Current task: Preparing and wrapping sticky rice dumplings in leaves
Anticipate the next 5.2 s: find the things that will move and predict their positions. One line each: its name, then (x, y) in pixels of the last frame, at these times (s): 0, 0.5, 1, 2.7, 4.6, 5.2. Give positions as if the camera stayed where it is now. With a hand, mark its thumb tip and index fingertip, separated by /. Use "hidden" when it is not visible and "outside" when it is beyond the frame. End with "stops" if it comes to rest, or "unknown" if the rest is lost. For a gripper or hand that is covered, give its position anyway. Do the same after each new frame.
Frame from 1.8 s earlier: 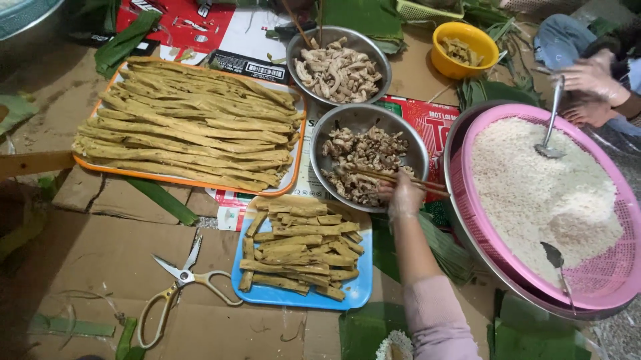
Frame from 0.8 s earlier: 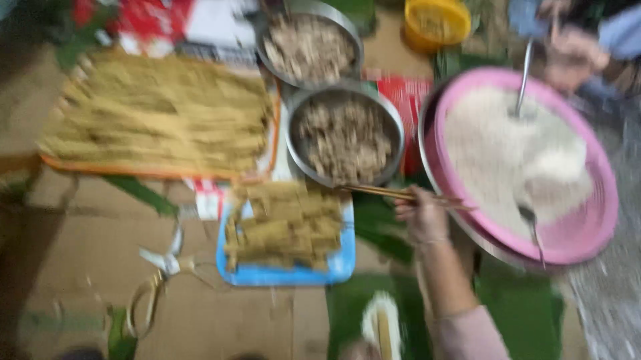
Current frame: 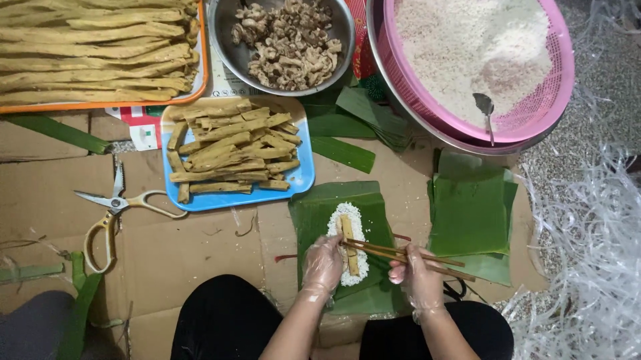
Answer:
wooden chopsticks: (406, 257) (400, 263) (413, 258) (299, 60) stops
piece of pork: (340, 246) (342, 245) (325, 206) stops
metal ladle: (487, 117) (487, 117) (487, 117) (487, 117) (530, 95) (447, 203)
left hand: (330, 252)/(342, 235) (330, 254)/(337, 257) (334, 277)/(342, 277) unknown
right hand: (411, 246)/(404, 252) (400, 254)/(395, 254) (413, 248)/(408, 248) (415, 108)/(415, 120) (560, 103)/(545, 105) (488, 203)/(479, 198)

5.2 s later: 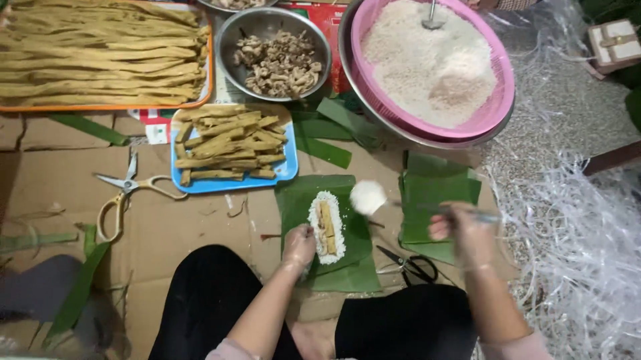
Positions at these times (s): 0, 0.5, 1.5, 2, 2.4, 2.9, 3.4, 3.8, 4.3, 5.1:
metal ladle: (416, 206) (367, 251) (368, 247) (367, 240) (356, 245) (357, 243) (377, 224) (484, 123) (446, 131) (446, 131)
left hand: (310, 236)/(312, 232) (316, 251)/(317, 241) (318, 243)/(313, 226) (328, 238)/(327, 226) (323, 228)/(316, 216) (322, 228)/(319, 216) (317, 221)/(318, 215) (317, 235)/(331, 231) (318, 229)/(319, 227) (333, 247)/(327, 241)
right hand: (450, 207)/(444, 204) (384, 271)/(378, 260) (379, 267)/(377, 254) (376, 262)/(376, 249) (368, 267)/(366, 255) (366, 269)/(364, 258) (404, 240)/(396, 233) (496, 150)/(497, 139) (360, 214)/(352, 210) (361, 241)/(368, 239)

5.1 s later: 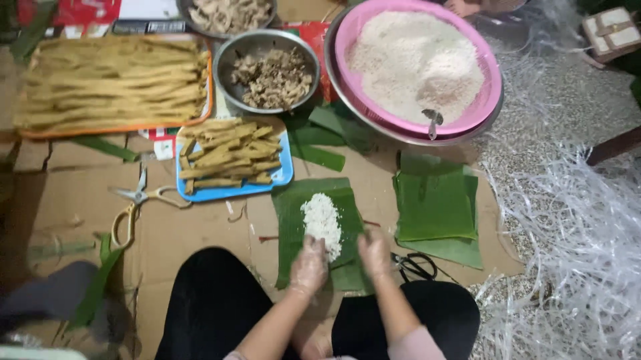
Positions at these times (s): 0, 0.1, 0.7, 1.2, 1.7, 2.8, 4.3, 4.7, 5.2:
banana leaf wrapper with rice filling: (322, 232) (323, 236) (323, 240) (324, 247) (323, 251) (318, 259) stops
left hand: (324, 246)/(319, 242) (310, 254)/(298, 244) (296, 247)/(290, 251) (306, 240)/(292, 247) (307, 250)/(303, 257) (313, 251)/(313, 258) (300, 259)/(304, 262) (304, 258)/(307, 264) (310, 264)/(302, 251)
right hand: (355, 241)/(362, 239) (359, 240)/(367, 238) (348, 243)/(352, 236) (363, 225)/(367, 228) (343, 245)/(346, 242) (320, 249)/(316, 235) (319, 278)/(309, 248) (312, 270)/(303, 241) (319, 274)/(302, 241)

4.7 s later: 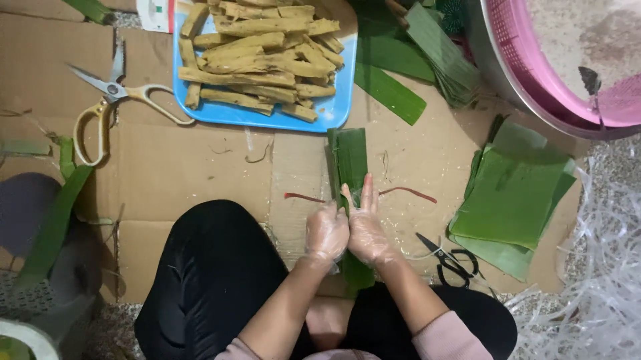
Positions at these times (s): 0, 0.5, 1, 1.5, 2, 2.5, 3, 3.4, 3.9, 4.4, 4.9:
banana leaf wrapper with rice filling: (352, 208) (352, 212) (355, 209) (354, 206) (353, 199) (358, 202) (359, 200) (355, 193) (361, 199) (362, 191) (364, 193)
reddish tying strip: (361, 197) (361, 197) (361, 197) (361, 197) (361, 197) (352, 199) (345, 194) (343, 178) (361, 194) (358, 191) (363, 188)
left hand: (343, 210)/(342, 214) (346, 217)/(339, 198) (346, 204)/(355, 202) (353, 209)/(359, 197) (366, 201)/(355, 169) (371, 205)/(339, 161) (364, 204)/(331, 163) (319, 184)/(319, 171) (361, 187)/(354, 200) (346, 191)/(347, 189) (350, 185)/(362, 184)
right hand: (345, 223)/(343, 186) (352, 228)/(343, 187) (358, 234)/(368, 177) (361, 233)/(360, 185) (378, 193)/(372, 181) (386, 210)/(372, 200) (354, 202)/(352, 197) (348, 187)/(347, 186) (355, 197)/(347, 195) (360, 191)/(357, 189) (360, 188)/(363, 183)

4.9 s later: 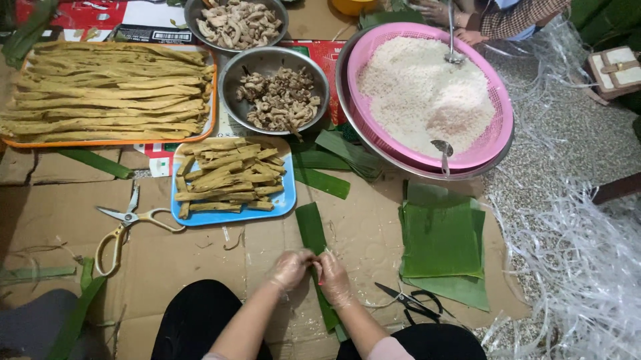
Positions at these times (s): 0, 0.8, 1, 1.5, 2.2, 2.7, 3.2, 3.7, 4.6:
reddish tying strip: (316, 262) (318, 253) (318, 256) (324, 260) (333, 262) (336, 252) (322, 258) stops
left hand: (307, 263)/(317, 260) (314, 249)/(309, 259) (314, 251)/(307, 259) (319, 255)/(319, 269) (327, 270)/(327, 281) (323, 264)/(319, 270) (313, 255)/(313, 264) (331, 247)/(325, 245) (321, 260)/(323, 256)
right hand: (316, 264)/(317, 259) (318, 260)/(320, 252) (327, 256)/(334, 257) (331, 254)/(333, 254) (351, 237)/(347, 237) (335, 255)/(333, 253) (328, 259)/(326, 254) (327, 262)/(323, 257) (329, 259)/(327, 253)

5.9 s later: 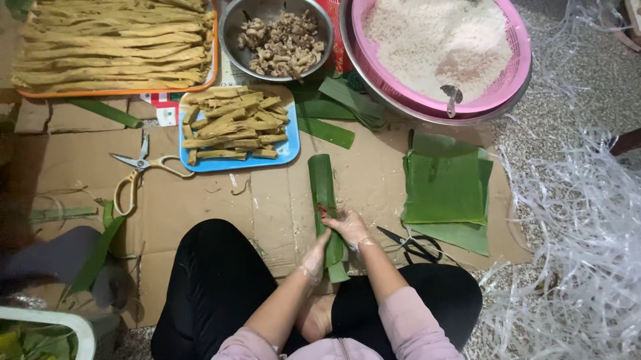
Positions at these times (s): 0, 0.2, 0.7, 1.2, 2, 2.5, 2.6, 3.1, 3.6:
banana leaf wrapper with rice filling: (327, 215) (325, 214) (325, 209) (342, 220) (323, 270) (320, 257) (319, 254) (323, 252) (332, 255)
reddish tying strip: (322, 211) (321, 208) (323, 213) (328, 243) hidden hidden hidden hidden hidden
black scissors: (412, 245) (412, 245) (412, 245) (412, 245) (412, 245) (412, 245) (400, 235) (407, 225) (418, 273)
left hand: (335, 228)/(324, 238) (337, 245)/(332, 247) (327, 256)/(327, 257) (322, 250)/(325, 252) (316, 275)/(324, 241) (301, 270)/(320, 233) (309, 265)/(320, 230) (325, 263)/(325, 230) (330, 267)/(339, 238)
right hand: (322, 223)/(332, 217) (319, 221)/(328, 216) (314, 199)/(331, 192) (322, 228)/(339, 215) (348, 269)/(335, 228) (417, 241)/(417, 243) (412, 245)/(415, 241) (421, 233)/(422, 234) (422, 300)/(426, 273)

